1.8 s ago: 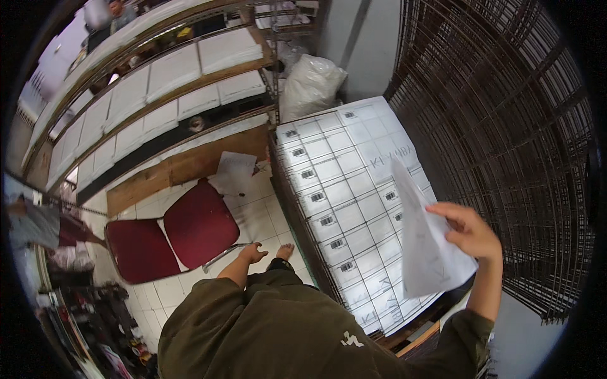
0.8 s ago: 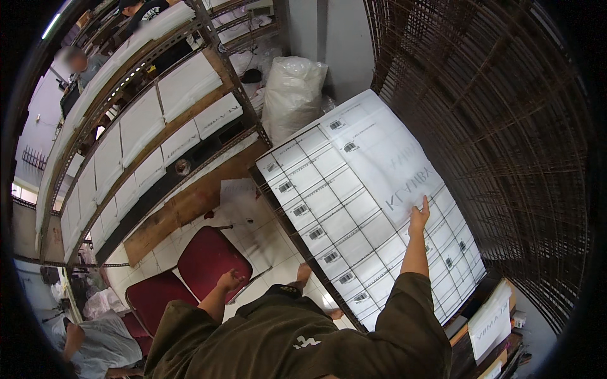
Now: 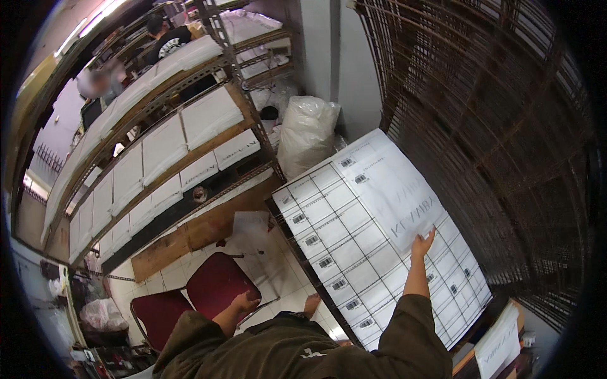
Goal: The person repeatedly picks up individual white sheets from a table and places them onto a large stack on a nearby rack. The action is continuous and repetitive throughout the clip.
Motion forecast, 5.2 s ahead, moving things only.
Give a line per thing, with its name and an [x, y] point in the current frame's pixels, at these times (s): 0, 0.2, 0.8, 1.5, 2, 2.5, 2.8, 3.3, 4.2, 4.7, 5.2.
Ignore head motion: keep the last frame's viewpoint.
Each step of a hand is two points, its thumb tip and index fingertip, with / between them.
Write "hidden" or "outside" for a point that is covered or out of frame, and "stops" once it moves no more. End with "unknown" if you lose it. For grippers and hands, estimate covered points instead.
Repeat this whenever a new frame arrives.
white printed KLAMBY sheet: [396, 197] [396, 195] [382, 175] stops
white printed KLAMBY sheet: hidden hidden hidden outside outside outside [445, 321] [423, 222] [412, 215] stops
left hand: [260, 301]/[250, 291] [262, 297]/[252, 288] [265, 304]/[259, 294] [298, 319]/[299, 308] [300, 327]/[296, 316] [303, 300]/[297, 289] [284, 288]/[279, 280] [267, 308]/[260, 302] [239, 355]/[228, 349] [230, 319]/[224, 312] [230, 329]/[232, 325]
right hand: [418, 237]/[433, 227] [421, 237]/[428, 227] [409, 276]/[417, 272] outside/[408, 377] outside [496, 364]/[513, 353] [469, 315]/[475, 286] [486, 259]/[501, 221] [430, 249]/[445, 238] [433, 252]/[447, 240] [401, 317]/[408, 310]

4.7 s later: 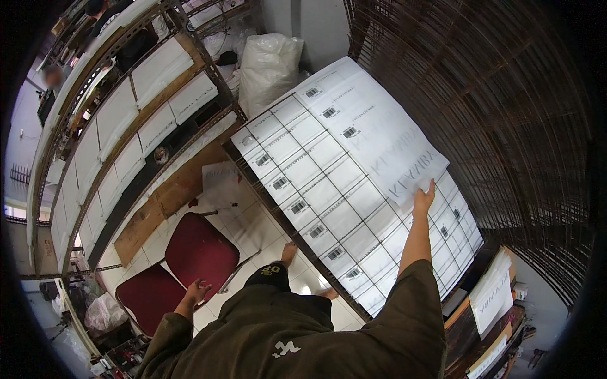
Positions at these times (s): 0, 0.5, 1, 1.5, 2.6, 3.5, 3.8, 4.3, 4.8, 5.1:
white printed KLAMBY sheet: hidden hidden hidden outside outside outside outside outside [454, 377] outside
left hand: [210, 287]/[203, 280] [210, 300]/[211, 295] [221, 288]/[232, 279] [228, 287]/[236, 284] [281, 334]/[301, 323] outside outside [282, 288]/[273, 280] [262, 312]/[254, 300] [273, 271]/[267, 256]
right hand: [418, 191]/[432, 179] [390, 266]/[397, 258] [314, 372]/[313, 371] outside outside outside outside [419, 353]/[410, 349] [436, 362]/[435, 361] [497, 346]/[514, 331]

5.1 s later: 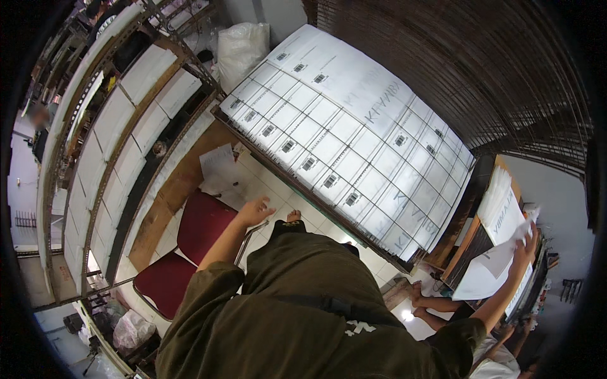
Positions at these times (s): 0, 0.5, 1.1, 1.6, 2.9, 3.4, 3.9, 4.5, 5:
white printed KLAMBY sheet: [496, 263] [416, 102] [380, 104] [376, 98] stops
white printed KLAMBY sheet: hidden hidden hidden hidden [502, 246] [471, 254] [481, 272] [446, 182] [384, 106]
left hand: [275, 212]/[267, 202] [278, 236]/[269, 232] [260, 277]/[253, 278] [256, 250]/[247, 255] [288, 220]/[278, 218] [298, 238]/[290, 236] [280, 197]/[273, 196] [309, 236]/[302, 235] [256, 216]/[251, 214]
right hand: [519, 243]/[531, 224] [472, 124]/[446, 76] [417, 141]/[423, 126] [415, 134]/[421, 121] [450, 258]/[451, 260] [454, 267]/[446, 293] [492, 272]/[496, 269] [464, 196]/[444, 169] [452, 143]/[459, 123]

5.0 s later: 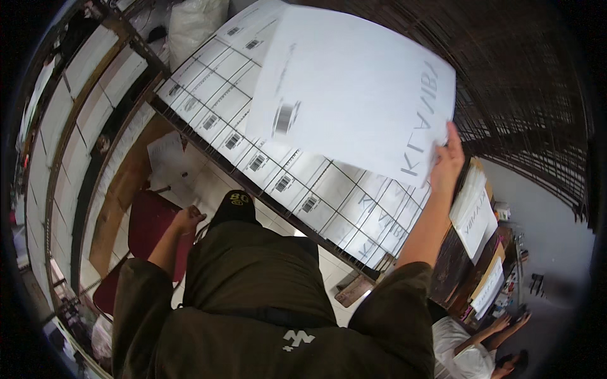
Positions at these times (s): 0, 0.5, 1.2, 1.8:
white printed KLAMBY sheet: [356, 95] [367, 107] [367, 104] [370, 108]
left hand: [203, 219]/[198, 216] [222, 282]/[214, 283] [196, 232]/[189, 233] [243, 233]/[235, 210]
right hand: [437, 147]/[448, 123] [403, 145]/[411, 132] [400, 146]/[409, 132] [417, 175]/[428, 168]

